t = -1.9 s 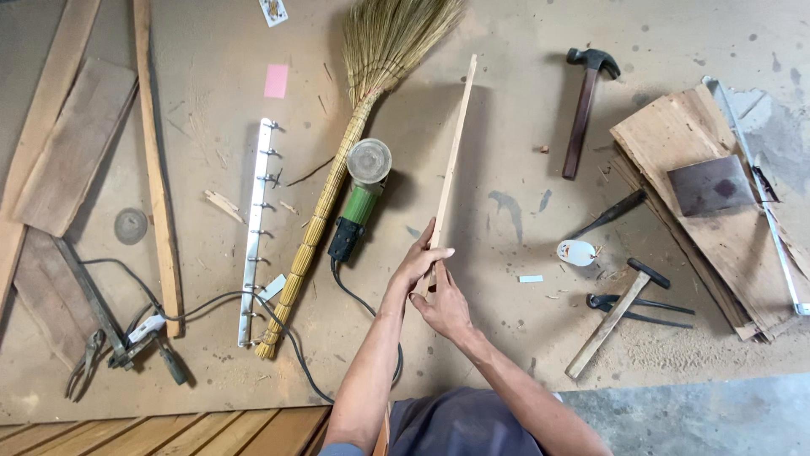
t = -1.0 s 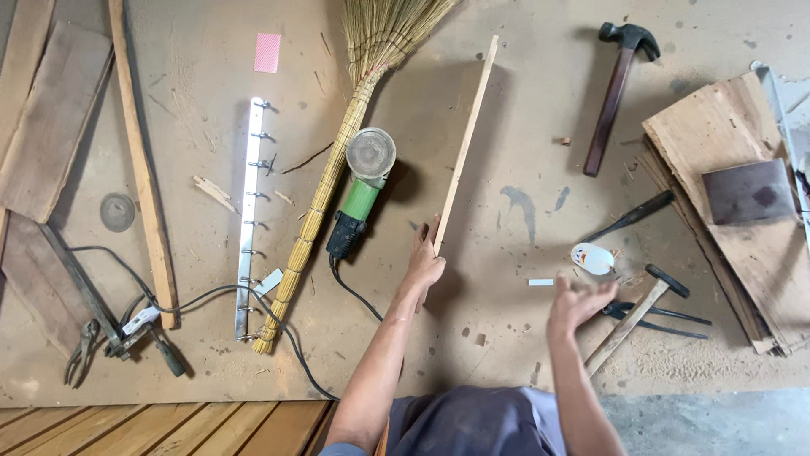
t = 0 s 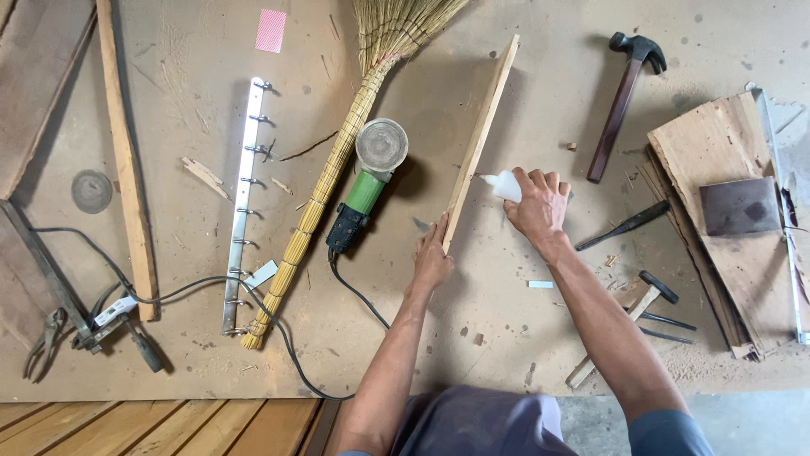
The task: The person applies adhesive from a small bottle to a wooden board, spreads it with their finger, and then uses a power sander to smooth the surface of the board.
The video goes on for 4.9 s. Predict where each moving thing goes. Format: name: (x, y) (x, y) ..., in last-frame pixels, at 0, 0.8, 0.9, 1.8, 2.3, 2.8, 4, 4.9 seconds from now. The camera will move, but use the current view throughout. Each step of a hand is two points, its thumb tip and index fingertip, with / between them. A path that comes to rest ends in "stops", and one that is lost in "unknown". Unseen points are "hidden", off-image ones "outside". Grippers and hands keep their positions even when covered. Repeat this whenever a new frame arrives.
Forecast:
light wooden board: (477, 148) (479, 149) (480, 150) (475, 149) (476, 149) (475, 150) (483, 156) (164, 89)
small white plastic glue bottle: (505, 185) (504, 185) (505, 184) (510, 190) (497, 195) (507, 192) (565, 213) (565, 213)
left hand: (448, 268)/(445, 221) (448, 265)/(444, 220) (448, 265)/(445, 220) (444, 267)/(443, 222) (445, 266)/(442, 221) (444, 266)/(443, 221) (471, 279)/(466, 254) (246, 256)/(233, 245)
right hand: (507, 209)/(515, 178) (510, 208)/(517, 182) (511, 208)/(516, 181) (502, 215)/(517, 191) (492, 220)/(505, 194) (493, 216)/(515, 195) (476, 235)/(457, 230) (203, 162)/(205, 124)

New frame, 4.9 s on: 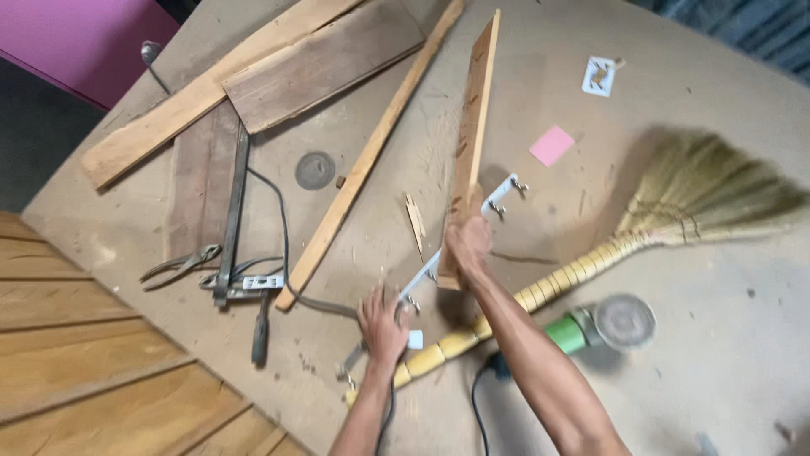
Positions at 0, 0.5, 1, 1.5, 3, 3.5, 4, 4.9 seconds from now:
light wooden board: (472, 152) (450, 128) (448, 170) (522, 277) hidden hidden (716, 415) (708, 400)
left hand: (406, 311)/(401, 292) (405, 318)/(407, 295) (405, 312)/(407, 310) (462, 260)/(486, 245) (399, 253)/(397, 233) (426, 184)/(420, 164) (428, 158)/(421, 153) (740, 414)/(720, 411)
right hand: (454, 224)/(476, 194) (436, 179)/(453, 141) (445, 220)/(461, 198) (534, 378)/(528, 331) unknown

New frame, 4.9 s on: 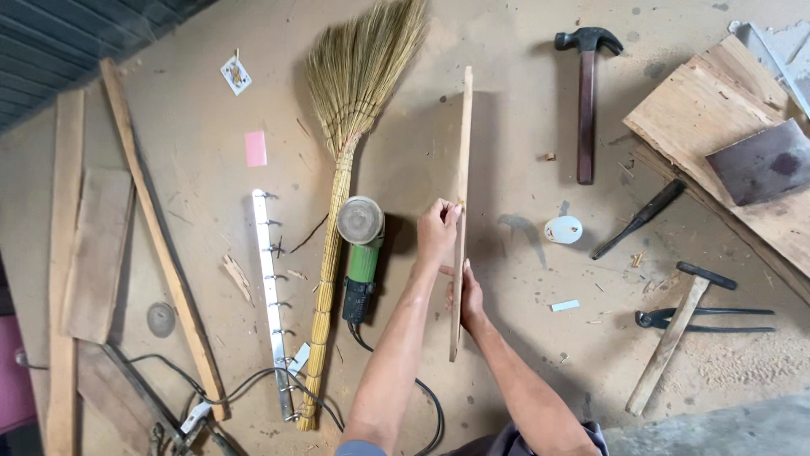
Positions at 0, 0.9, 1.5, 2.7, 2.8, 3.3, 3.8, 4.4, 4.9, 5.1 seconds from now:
small white plastic glue bottle: (563, 229) (563, 229) (563, 229) (563, 229) (563, 229) (508, 268) (363, 316) (217, 334) stops
left hand: (463, 207)/(456, 216) (465, 196)/(457, 210) (468, 201)/(457, 210) (476, 268)/(435, 239) (477, 288)/(428, 259) (466, 321)/(421, 299) (365, 325)/(347, 311) (237, 329)/(198, 347) (386, 309)/(364, 295) (401, 324)/(389, 318)
right hand: (467, 264)/(439, 268) (469, 261)/(440, 266) (467, 261)/(440, 268) (577, 301)/(599, 286) (566, 281)/(617, 251) (491, 286)/(512, 256) (348, 350)/(370, 300) (356, 286)/(397, 260) (443, 391)/(452, 355) (488, 401)/(490, 367)

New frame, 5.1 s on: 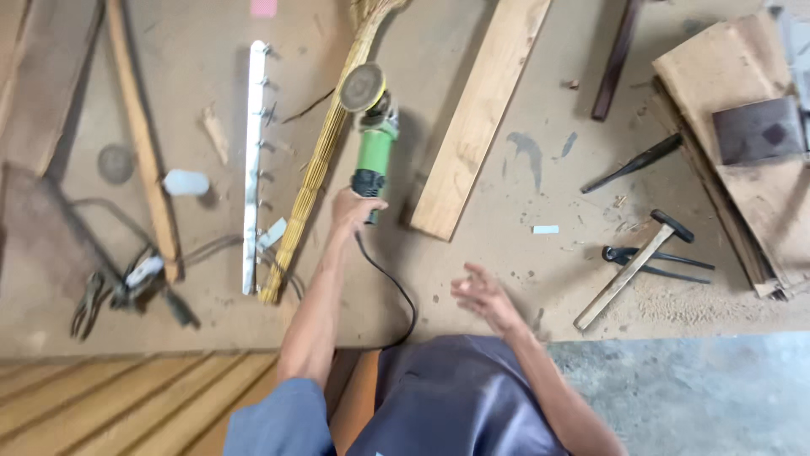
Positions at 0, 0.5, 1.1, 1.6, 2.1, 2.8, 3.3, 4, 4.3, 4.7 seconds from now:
light wooden board: (482, 111) (482, 111) (482, 111) (481, 123) (452, 142) stops
green corded power sander: (373, 148) (547, 244) (572, 245) (558, 218) (478, 200) (530, 104) (534, 99) (517, 115) (552, 70) (545, 76)
left hand: (390, 212)/(377, 206) (556, 316)/(533, 302) (512, 305)/(511, 307) (468, 257)/(431, 237) (426, 259)/(379, 233) stops
right hand: (460, 293)/(464, 270) (559, 214)/(532, 213) (581, 218)/(574, 214) (540, 197)/(587, 177) (478, 223)/(481, 178) (516, 112)/(534, 66) (522, 113)/(539, 65) (509, 129)/(517, 84) (533, 78)/(565, 26) (530, 92)/(550, 44)

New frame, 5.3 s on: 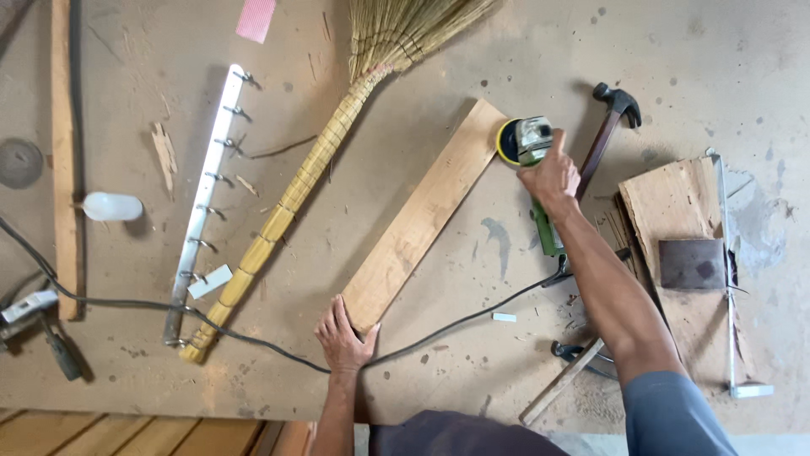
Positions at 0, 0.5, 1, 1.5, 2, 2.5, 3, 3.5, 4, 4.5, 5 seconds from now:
light wooden board: (424, 217) (425, 218) (432, 214) (430, 213) (428, 213) (411, 193) (412, 194) (411, 193) (413, 193) (409, 194) (408, 198)
green corded power sander: (538, 175) (554, 174) (527, 199) (487, 246) (509, 229) (491, 245) (434, 258) (480, 201) (440, 228) (444, 226) (500, 158)
left hand: (380, 329)/(338, 300) (380, 329)/(338, 299) (373, 336)/(344, 302) (371, 334)/(344, 301) (369, 335)/(342, 303) (334, 317)/(335, 301) stops
right hand: (520, 180)/(549, 141) (522, 166)/(570, 144) (508, 200)/(539, 164) (477, 266)/(491, 217) (492, 241)/(519, 198) (472, 254)/(495, 210) (432, 285)/(433, 232) (464, 215)/(481, 165) (443, 253)/(443, 202) (439, 251)/(449, 194) (480, 179)/(502, 124)

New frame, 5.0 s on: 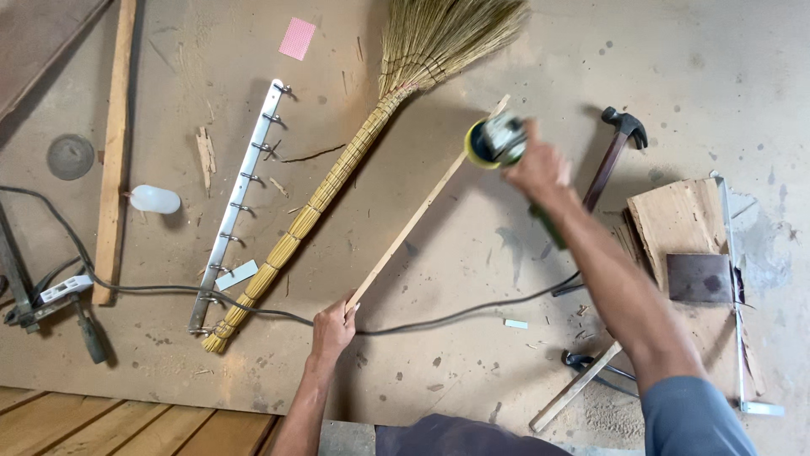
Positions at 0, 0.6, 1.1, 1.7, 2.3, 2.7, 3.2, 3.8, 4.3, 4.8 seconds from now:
light wooden board: (427, 204) (432, 203) (419, 203) (414, 199) (415, 200) (412, 198) (414, 197) (479, 172) (478, 191) (476, 191)
green corded power sander: (516, 165) (514, 168) (444, 250) (476, 191) (490, 168) (459, 186) (531, 126) (572, 305) (564, 354) (500, 366)
left hand: (353, 316)/(354, 300) (356, 315)/(351, 311) (351, 308)/(346, 302) (344, 305)/(339, 299) (344, 305)/(338, 309) (343, 304)/(339, 302) (345, 306)/(337, 307) (422, 296)/(410, 245) (443, 257)/(425, 228) (469, 257)/(455, 201)
right hand: (498, 183)/(518, 134) (498, 180)/(516, 134) (443, 278)/(445, 224) (463, 206)/(479, 159) (471, 181)/(499, 135) (451, 214)/(465, 160) (509, 130)/(546, 95) (562, 284)/(600, 279) (544, 331)/(599, 324) (484, 372)/(516, 336)

